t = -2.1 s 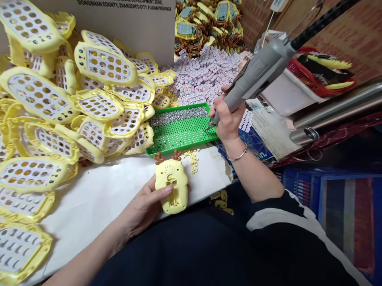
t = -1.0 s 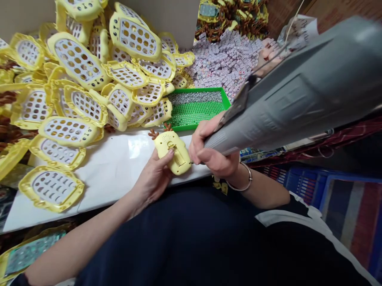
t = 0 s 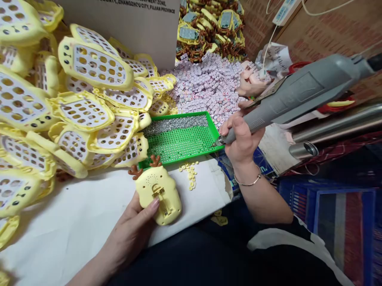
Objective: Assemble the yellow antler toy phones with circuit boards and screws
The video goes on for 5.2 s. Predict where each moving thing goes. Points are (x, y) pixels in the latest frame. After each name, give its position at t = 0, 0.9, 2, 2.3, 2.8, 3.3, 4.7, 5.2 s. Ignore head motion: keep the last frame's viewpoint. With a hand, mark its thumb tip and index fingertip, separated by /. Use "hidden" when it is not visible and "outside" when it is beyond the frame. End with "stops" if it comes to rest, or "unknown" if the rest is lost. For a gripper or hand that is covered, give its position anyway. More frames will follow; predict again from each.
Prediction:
gray electric screwdriver: (292, 97) (297, 110) (298, 129) (258, 55) stops
yellow antler toy phone: (158, 194) (159, 194) (150, 216) (124, 238) (102, 252) (112, 264) hidden hidden
left hand: (159, 195)/(158, 176) (159, 195)/(160, 174) (154, 216)/(155, 199) (122, 254)/(124, 229) (109, 257)/(116, 236) outside (172, 229)/(173, 217) unknown

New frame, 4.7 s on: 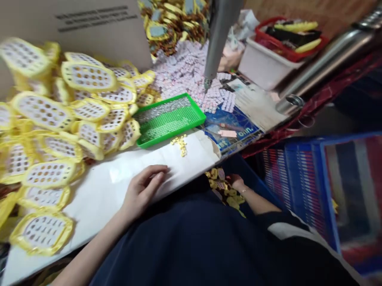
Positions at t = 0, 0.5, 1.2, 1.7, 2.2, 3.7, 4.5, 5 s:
yellow phone back shell: outside outside outside outside outside (132, 199) (140, 187) (140, 187)
green circuit board: hidden hidden hidden (6, 228) hidden (135, 160) stops
small round black speaker: hidden hidden hidden hidden hidden (154, 170) (147, 181) (149, 181)
right hand: (219, 179)/(220, 178) (175, 204)/(183, 211) (60, 245)/(67, 239) (71, 219)/(80, 220) (40, 219)/(41, 219) (155, 173)/(154, 170) (148, 178)/(146, 180) (150, 179)/(156, 183)

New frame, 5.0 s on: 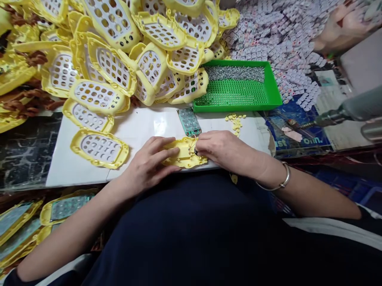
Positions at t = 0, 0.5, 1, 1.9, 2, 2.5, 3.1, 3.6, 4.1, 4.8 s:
yellow phone back shell: (185, 153) (186, 153) (184, 156) (183, 145) (183, 145) (187, 144) (191, 147) (189, 147) (190, 144) (190, 144)
green circuit board: (189, 122) (189, 122) (187, 121) (220, 130) (219, 130) (214, 135) (212, 134) (212, 131) (212, 130) (209, 133)
small round black speaker: (196, 150) (200, 152) (200, 152) (199, 145) (200, 147) (197, 144) stops
left hand: (177, 166)/(182, 152) (177, 163)/(177, 149) (180, 119)/(169, 103) (197, 156)/(196, 153) (197, 153)/(194, 153) (195, 152)/(190, 158) (191, 149)/(191, 151) stops
right hand: (196, 149)/(202, 156) (202, 128)/(197, 128) (193, 127)/(196, 111) (218, 138)/(221, 140) (218, 137)/(221, 139) (215, 140)/(219, 143) (211, 140)/(213, 140) (210, 133)/(210, 131) (210, 134)/(213, 134) (212, 135)/(213, 136)

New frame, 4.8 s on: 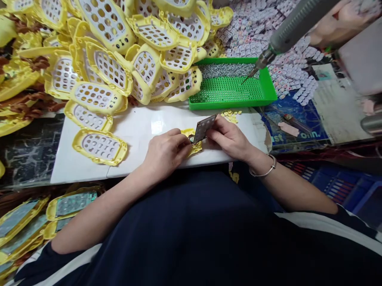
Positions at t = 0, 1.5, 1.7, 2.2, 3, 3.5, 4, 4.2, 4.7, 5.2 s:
yellow phone back shell: (187, 141) (187, 141) (187, 141) (188, 141) (184, 142) (184, 142) (183, 146) (179, 146) (174, 143) (175, 142)
green circuit board: (204, 129) (204, 121) (204, 120) (204, 119) (200, 127) (200, 127) (188, 132) (183, 133) (175, 136) (177, 132)
left hand: (189, 145)/(187, 146) (191, 143)/(189, 145) (193, 144)/(190, 145) (191, 142)/(186, 146) (190, 148)/(186, 151) (190, 148)/(186, 151) (188, 150)/(189, 148) (178, 155)/(175, 140) (175, 155)/(164, 119) (175, 156)/(160, 114)
right hand: (207, 131)/(208, 132) (201, 125)/(200, 121) (201, 123)/(200, 120) (201, 124)/(200, 120) (201, 130)/(198, 132) (200, 129)/(197, 130) (192, 131)/(193, 134) (187, 132)/(189, 133) (178, 132)/(178, 133) (177, 129)/(181, 132)

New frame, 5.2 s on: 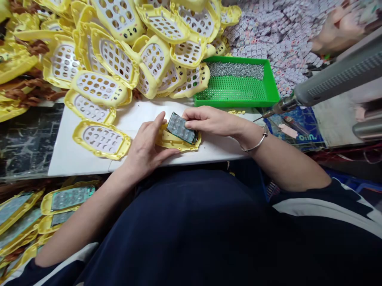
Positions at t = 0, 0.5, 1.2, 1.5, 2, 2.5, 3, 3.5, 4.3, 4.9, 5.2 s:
gray electric screwdriver: (340, 78) (340, 78) (340, 78) (340, 78) (340, 78) (340, 78) (340, 78) (340, 78) outside outside outside
yellow phone back shell: (179, 138) (178, 138) (179, 144) (178, 144) (177, 145) (177, 144) (177, 144) (192, 138) (219, 135) stops
green circuit board: (182, 129) (179, 133) (180, 141) (180, 141) (179, 142) (179, 142) (178, 141) (192, 137) (216, 135) stops
left hand: (180, 152)/(168, 109) (180, 152)/(164, 107) (178, 155)/(163, 115) (178, 154)/(162, 115) (179, 155)/(161, 114) (179, 155)/(161, 114) (182, 158)/(173, 124) (193, 145)/(192, 146) (214, 142)/(218, 143) stops
right hand: (183, 126)/(186, 129) (181, 127)/(181, 130) (179, 133)/(176, 134) (178, 134)/(175, 135) (178, 134)/(175, 135) (178, 133)/(175, 134) (178, 132)/(176, 135) (301, 69)/(351, 19) outside/(293, 0) (295, 1)/(286, 10) outside

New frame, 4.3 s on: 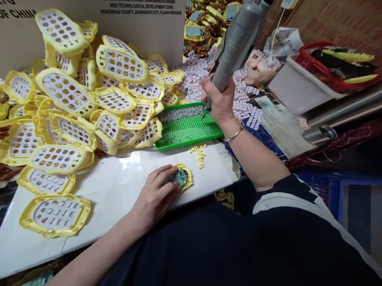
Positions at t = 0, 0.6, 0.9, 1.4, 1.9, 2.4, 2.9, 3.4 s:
gray electric screwdriver: (236, 46) (235, 53) (231, 76) (221, 111) (212, 106) (207, 106) (261, 36) (249, 57)
yellow phone back shell: (180, 178) (180, 177) (177, 180) (176, 181) (176, 182) (180, 186) (184, 178) (184, 173)
left hand: (178, 186)/(180, 187) (177, 185)/(179, 187) (178, 187)/(179, 189) (179, 187)/(178, 190) (179, 187)/(177, 190) (178, 188)/(178, 191) (181, 181)/(183, 181) (178, 181)/(184, 179)
right hand: (204, 79)/(205, 72) (200, 79)/(203, 77) (205, 72)/(217, 79) (167, 144)/(182, 151) (160, 152)/(175, 151) (161, 160)/(176, 154) (216, 74)/(221, 71) (213, 81)/(218, 81)

